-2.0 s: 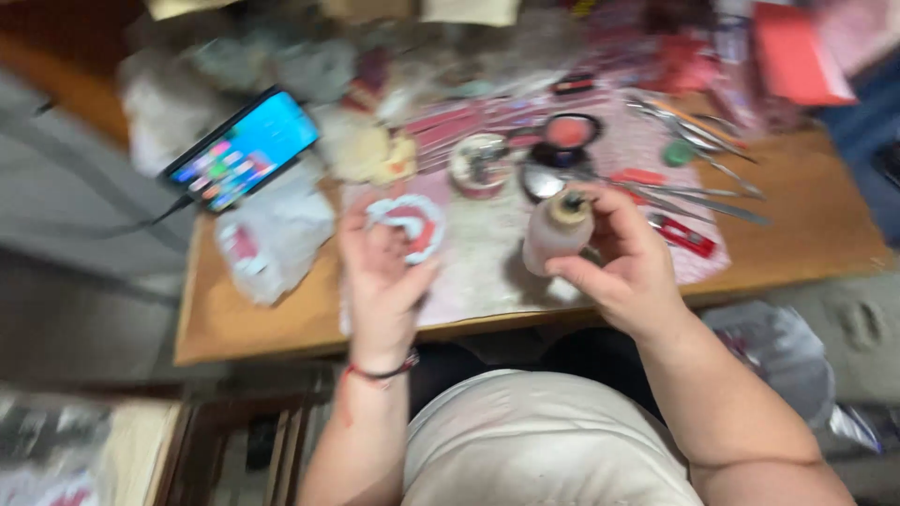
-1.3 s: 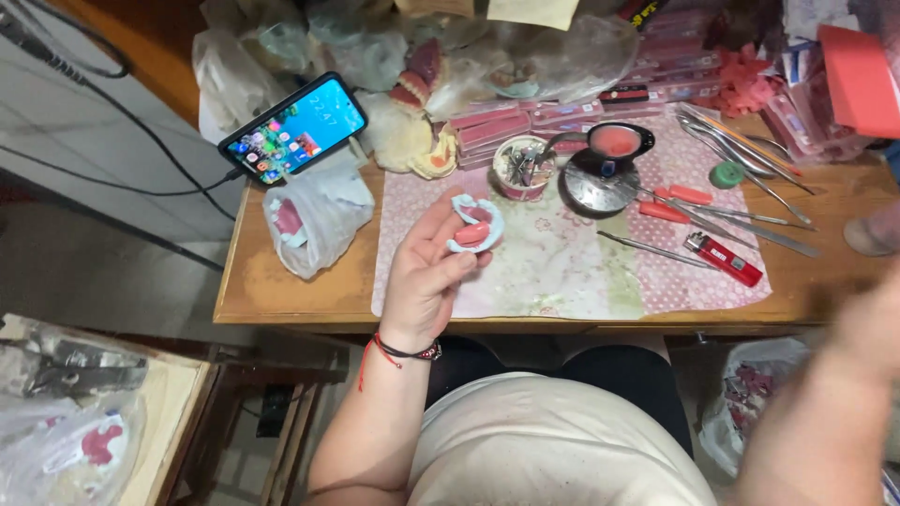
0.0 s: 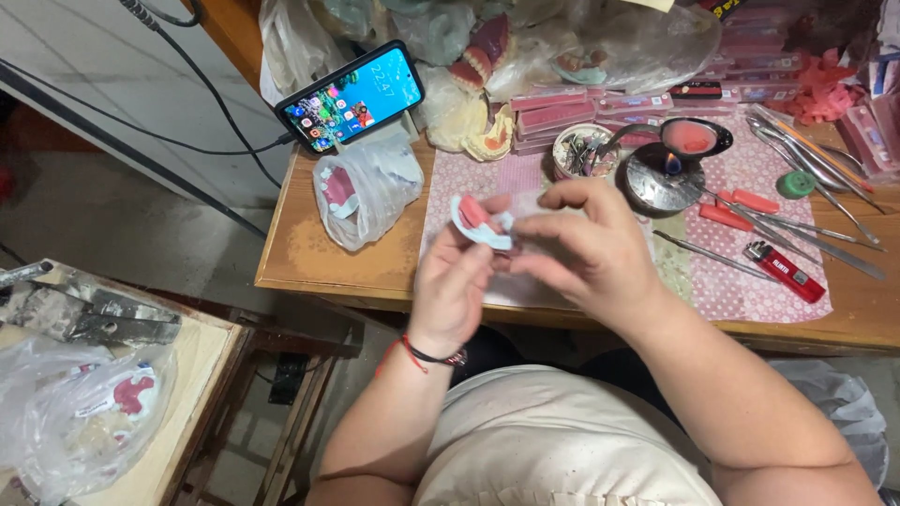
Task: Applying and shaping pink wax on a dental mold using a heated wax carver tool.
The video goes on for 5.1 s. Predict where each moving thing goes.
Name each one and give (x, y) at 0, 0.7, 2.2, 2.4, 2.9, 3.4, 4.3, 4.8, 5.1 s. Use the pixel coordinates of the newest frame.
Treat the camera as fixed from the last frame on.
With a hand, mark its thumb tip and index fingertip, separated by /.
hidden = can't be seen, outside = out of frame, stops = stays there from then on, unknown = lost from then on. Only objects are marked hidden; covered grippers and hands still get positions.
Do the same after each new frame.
light blue dental mold with pink wax: (481, 224) (466, 217) (463, 217) (462, 216) (463, 216) (472, 219) (490, 207) (516, 207) (520, 223)
left hand: (487, 241)/(494, 210) (457, 237)/(443, 216) (453, 231)/(471, 216) (451, 231)/(468, 217) (451, 231)/(469, 217) (478, 236)/(471, 210) (471, 208)/(459, 185) (497, 235)/(480, 190) (522, 270)/(487, 206)
right hand: (513, 258)/(521, 223) (502, 211)/(485, 197) (504, 216)/(473, 214) (507, 216)/(474, 215) (509, 217)/(473, 215) (521, 202)/(479, 181) (518, 214)/(503, 167) (534, 237)/(539, 145) (538, 217)/(532, 174)

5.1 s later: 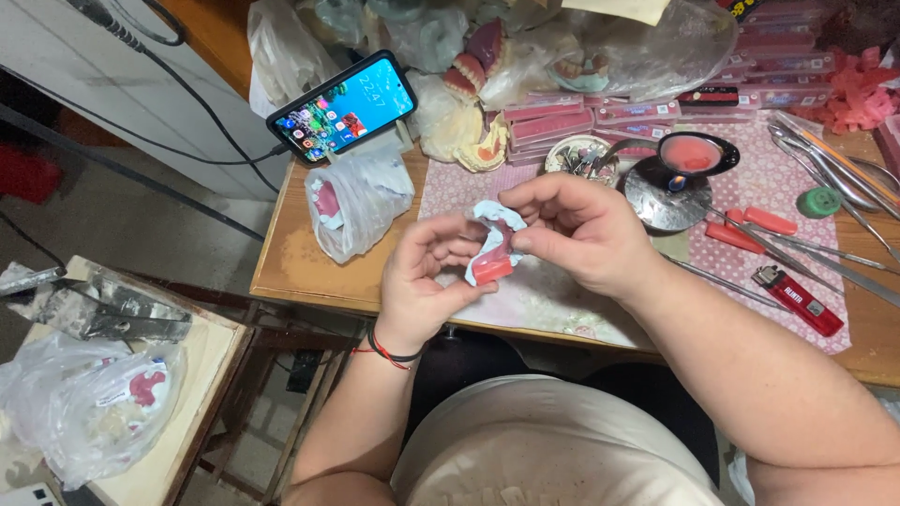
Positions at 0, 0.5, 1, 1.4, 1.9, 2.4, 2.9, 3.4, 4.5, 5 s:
light blue dental mold with pink wax: (494, 245) (478, 257) (478, 195) (591, 170) (573, 173) (577, 204) (581, 206) (587, 210) hidden (583, 205)
thin metal wax carver: (727, 284) (727, 284) (727, 284) (712, 274) (824, 252) (773, 218) (780, 224) (774, 226) (759, 223) (772, 226)
left hand: (499, 291)/(463, 225) (512, 282)/(455, 200) (506, 242)/(469, 143) (606, 208)/(603, 124) (590, 213)/(576, 139) (595, 246)/(581, 163) (597, 259)/(586, 169) (591, 244)/(594, 172) (590, 221)/(619, 205) (588, 244)/(590, 163)
right hand: (509, 242)/(504, 196) (500, 234)/(502, 210) (796, 242)/(804, 240) (737, 281)/(740, 281) (840, 294)/(802, 252) (746, 206)/(729, 193) (768, 206)/(741, 193) (763, 217)/(748, 200) stops

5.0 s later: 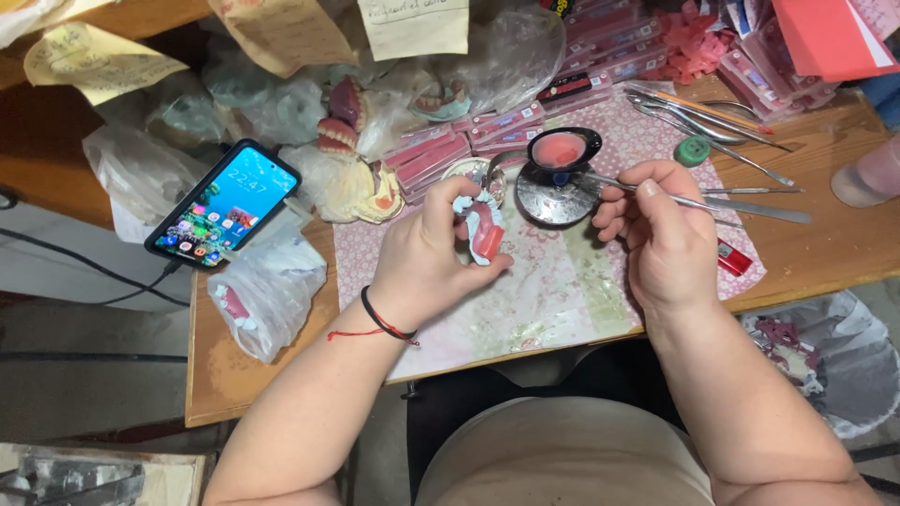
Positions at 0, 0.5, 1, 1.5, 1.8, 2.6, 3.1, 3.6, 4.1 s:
left hand: (501, 263)/(471, 189) (508, 268)/(473, 188) (508, 273)/(478, 190) (510, 274)/(481, 193) (509, 278)/(483, 197) (509, 279)/(486, 200) stops

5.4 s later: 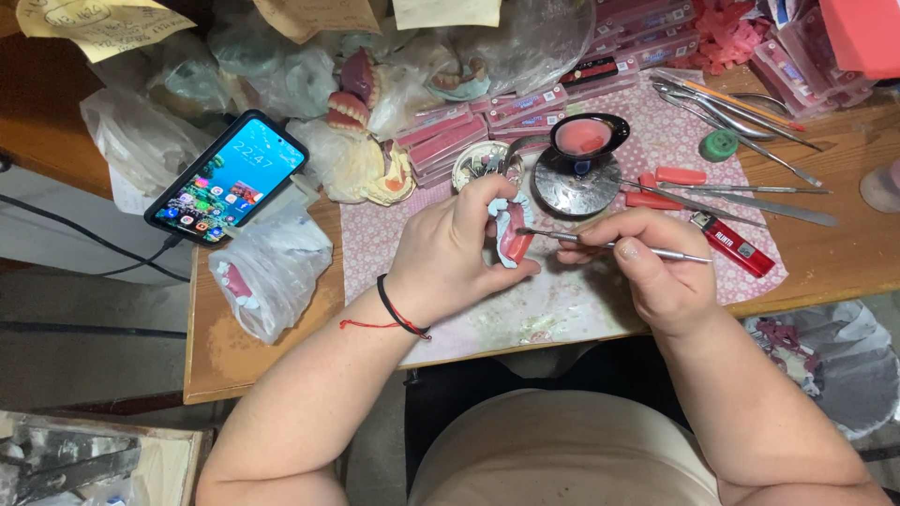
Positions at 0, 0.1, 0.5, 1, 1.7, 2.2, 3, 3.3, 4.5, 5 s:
thin metal wax carver: (616, 246) (614, 248) (605, 260) (606, 259) (610, 254) (616, 245) (601, 272) (599, 272) (608, 257) (616, 251)
right hand: (620, 243)/(585, 240) (613, 249)/(582, 245) (599, 264)/(567, 256) (600, 261)/(570, 256) (603, 257)/(574, 252) (616, 249)/(584, 245) (594, 276)/(562, 268) (592, 278)/(560, 270) (604, 259)/(575, 252) (613, 259)/(582, 246)

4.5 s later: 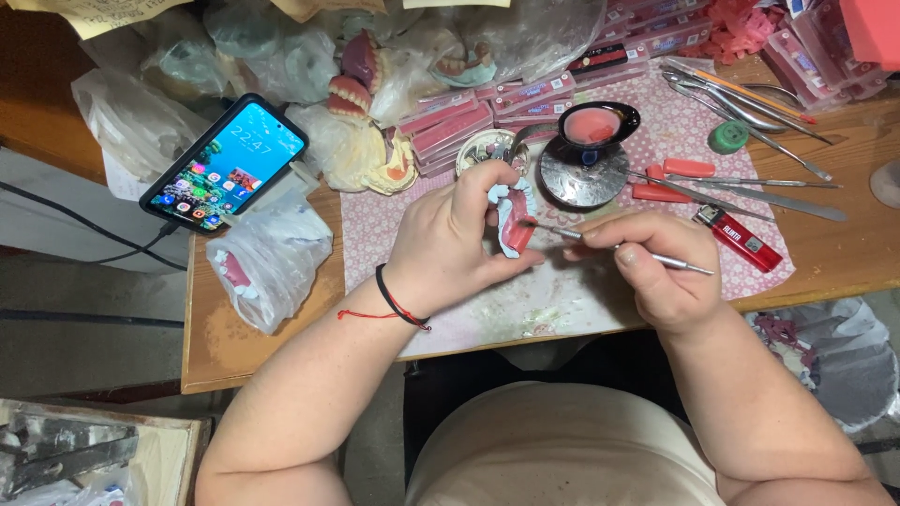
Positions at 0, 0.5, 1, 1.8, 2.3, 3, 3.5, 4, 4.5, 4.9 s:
thin metal wax carver: (617, 249) (626, 243) (708, 149) (710, 149) (704, 155) (708, 163) (614, 242) (606, 254) stops
right hand: (614, 251)/(583, 244) (623, 250)/(590, 237) (728, 133)/(694, 137) (734, 133)/(701, 137) (717, 135)/(689, 142) (718, 152)/(694, 151) (617, 247)/(594, 239) (604, 259)/(581, 249) stops

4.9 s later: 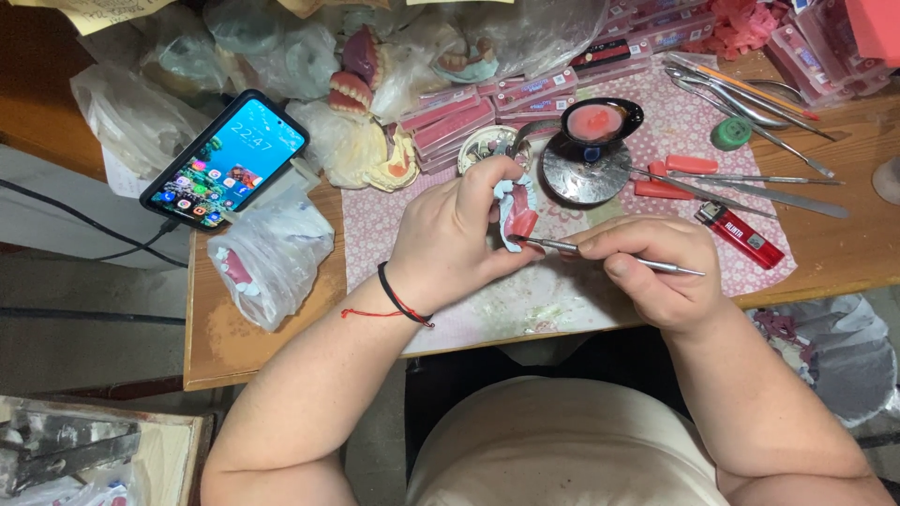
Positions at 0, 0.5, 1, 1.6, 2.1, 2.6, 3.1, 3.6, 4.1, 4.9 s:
thin metal wax carver: (610, 256) (620, 237) (631, 234) (688, 172) (687, 169) (686, 171) (686, 172) (621, 242) (608, 249) (613, 238)
right hand: (612, 258)/(587, 250) (623, 241)/(602, 231) (636, 243)/(612, 230) (688, 156)/(667, 158) (690, 155)/(667, 156) (691, 159)/(670, 157) (690, 159)/(669, 158) (623, 249)/(593, 237) (605, 255)/(579, 244) (611, 243)/(585, 232)

